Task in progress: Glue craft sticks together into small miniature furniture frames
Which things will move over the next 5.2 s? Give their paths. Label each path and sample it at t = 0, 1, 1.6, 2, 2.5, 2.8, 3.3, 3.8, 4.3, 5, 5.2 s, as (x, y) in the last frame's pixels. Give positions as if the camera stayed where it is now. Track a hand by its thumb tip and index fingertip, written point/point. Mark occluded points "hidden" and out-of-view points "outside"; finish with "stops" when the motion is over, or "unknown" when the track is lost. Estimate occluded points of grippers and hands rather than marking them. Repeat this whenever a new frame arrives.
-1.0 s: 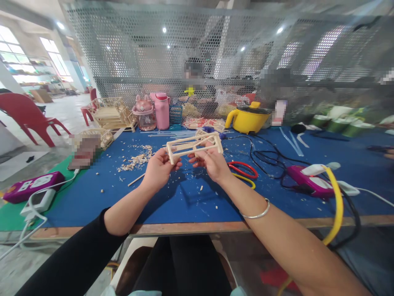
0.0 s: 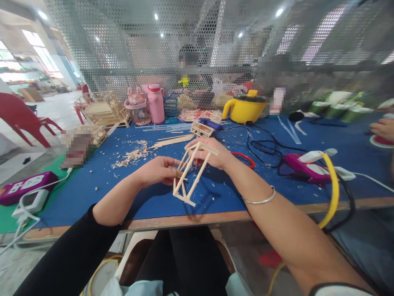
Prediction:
wooden craft stick frame: (192, 173) (170, 179) (170, 180) (169, 175) (173, 175) (173, 174) (179, 169) (174, 178) (183, 176) (166, 171) (168, 179)
right hand: (188, 155)/(188, 151) (182, 156)/(182, 156) (182, 160)/(183, 165) (182, 156)/(182, 160) (183, 157)/(188, 164) (184, 155)/(188, 162) (184, 155)/(184, 160) (182, 158)/(182, 163) (181, 158)/(181, 162) (178, 160)/(183, 165) (178, 161)/(183, 165)

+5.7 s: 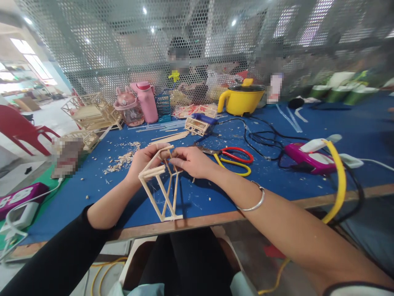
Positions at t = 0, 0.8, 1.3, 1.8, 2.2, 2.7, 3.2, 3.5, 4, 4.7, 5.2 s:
wooden craft stick frame: (162, 183) (155, 180) (171, 184) (185, 182) (184, 184) (183, 183) (182, 184) (182, 184) (180, 185) (153, 173) (156, 176)
short wooden stick: (193, 179) (193, 179) (193, 179) hidden hidden hidden hidden hidden hidden (189, 179) (174, 153)
left hand: (173, 153)/(171, 147) (171, 151)/(171, 149) (171, 154)/(172, 148) (167, 153)/(174, 150) (165, 155)/(174, 151) (165, 155)/(174, 150) (163, 155)/(173, 150) (165, 156)/(173, 150) (166, 155)/(173, 152) (162, 146)/(164, 148) (167, 149)/(168, 146)
right hand: (170, 160)/(174, 165) (169, 163)/(173, 166) (170, 163)/(172, 166) (167, 165)/(169, 165) (167, 169)/(168, 169) (167, 169)/(167, 173) (167, 168)/(167, 172) (167, 168)/(166, 173) (167, 169)/(166, 173) (165, 164)/(169, 170) (165, 162)/(170, 163)

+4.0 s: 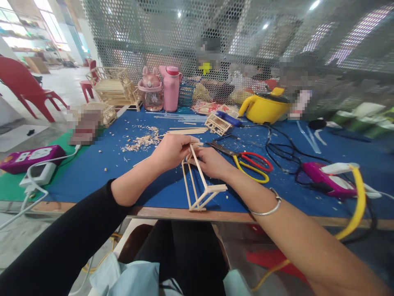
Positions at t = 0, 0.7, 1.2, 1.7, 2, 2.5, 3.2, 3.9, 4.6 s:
wooden craft stick frame: (200, 178) (177, 161) (178, 164) (186, 150) (197, 141) (197, 144) (188, 149) (188, 157) (191, 158)
short wooden stick: hidden (213, 174) (200, 146) (217, 140) (217, 137) (210, 145) (199, 151) (186, 166) (189, 171)
left hand: (194, 146)/(200, 145) (194, 136)/(191, 139) (197, 141)/(194, 138) (205, 173)/(200, 177) (199, 156)/(199, 161) (185, 162)/(176, 147) (174, 163)/(174, 152) (177, 173)/(180, 169) (183, 173)/(182, 170)
right hand: (188, 160)/(185, 164) (192, 155)/(192, 162) (190, 153)/(193, 155) (209, 144)/(204, 143) (209, 140)/(207, 145) (203, 147)/(206, 152) (205, 159)/(201, 164) (197, 168)/(194, 170) (198, 174)/(193, 173)

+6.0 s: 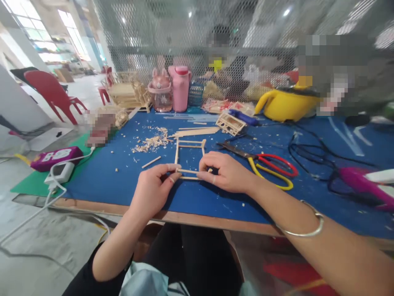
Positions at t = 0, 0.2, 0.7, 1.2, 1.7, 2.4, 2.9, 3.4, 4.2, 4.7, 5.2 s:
right hand: (198, 174)/(203, 177) (196, 176)/(197, 179) (197, 177)/(192, 179) (199, 183)/(194, 176) (203, 184)/(203, 179) (207, 178)/(204, 176) (206, 178)/(202, 175) (204, 179)/(201, 176) (204, 179)/(201, 175) (203, 181)/(202, 177) (204, 182)/(202, 178)

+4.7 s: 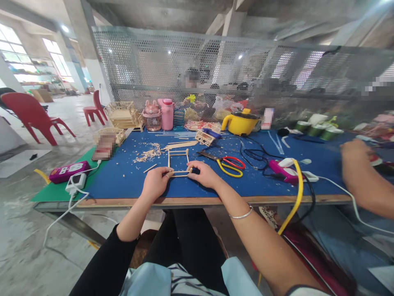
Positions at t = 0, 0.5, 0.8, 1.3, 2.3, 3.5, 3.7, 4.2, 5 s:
blue hot glue gun: (211, 132) (211, 132) (211, 132) (211, 132) (211, 132) (208, 130) (211, 120) (204, 155) (190, 151)
right hand: (189, 175)/(188, 173) (189, 176)/(188, 173) (189, 174)/(188, 174) (189, 174)/(188, 174) (189, 174)/(187, 175) (206, 133)/(208, 131) (209, 123)/(211, 124) (208, 161)/(210, 162) (191, 151)/(205, 156)

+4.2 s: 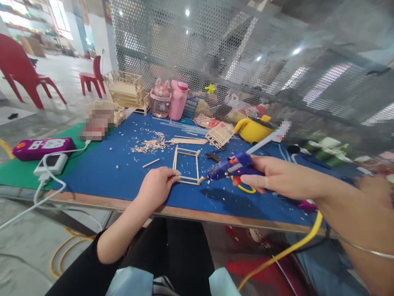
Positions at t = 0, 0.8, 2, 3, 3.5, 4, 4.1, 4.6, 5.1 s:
wooden craft stick frame: (187, 165) (186, 165) (190, 168) (192, 168) (196, 166) (192, 168) (192, 168) (191, 166) (190, 163)
blue hot glue gun: (233, 167) (208, 156) (219, 156) (226, 151) (226, 138) (226, 131) (225, 134) (227, 138) (227, 138)
left hand: (178, 176)/(180, 176) (177, 177)/(180, 176) (179, 177)/(181, 176) (177, 179)/(181, 171) (181, 177)/(185, 171) (174, 180)/(177, 165) stops
right hand: (238, 177)/(234, 176) (212, 156)/(227, 166) (224, 171)/(223, 174) (223, 163)/(221, 165) unknown

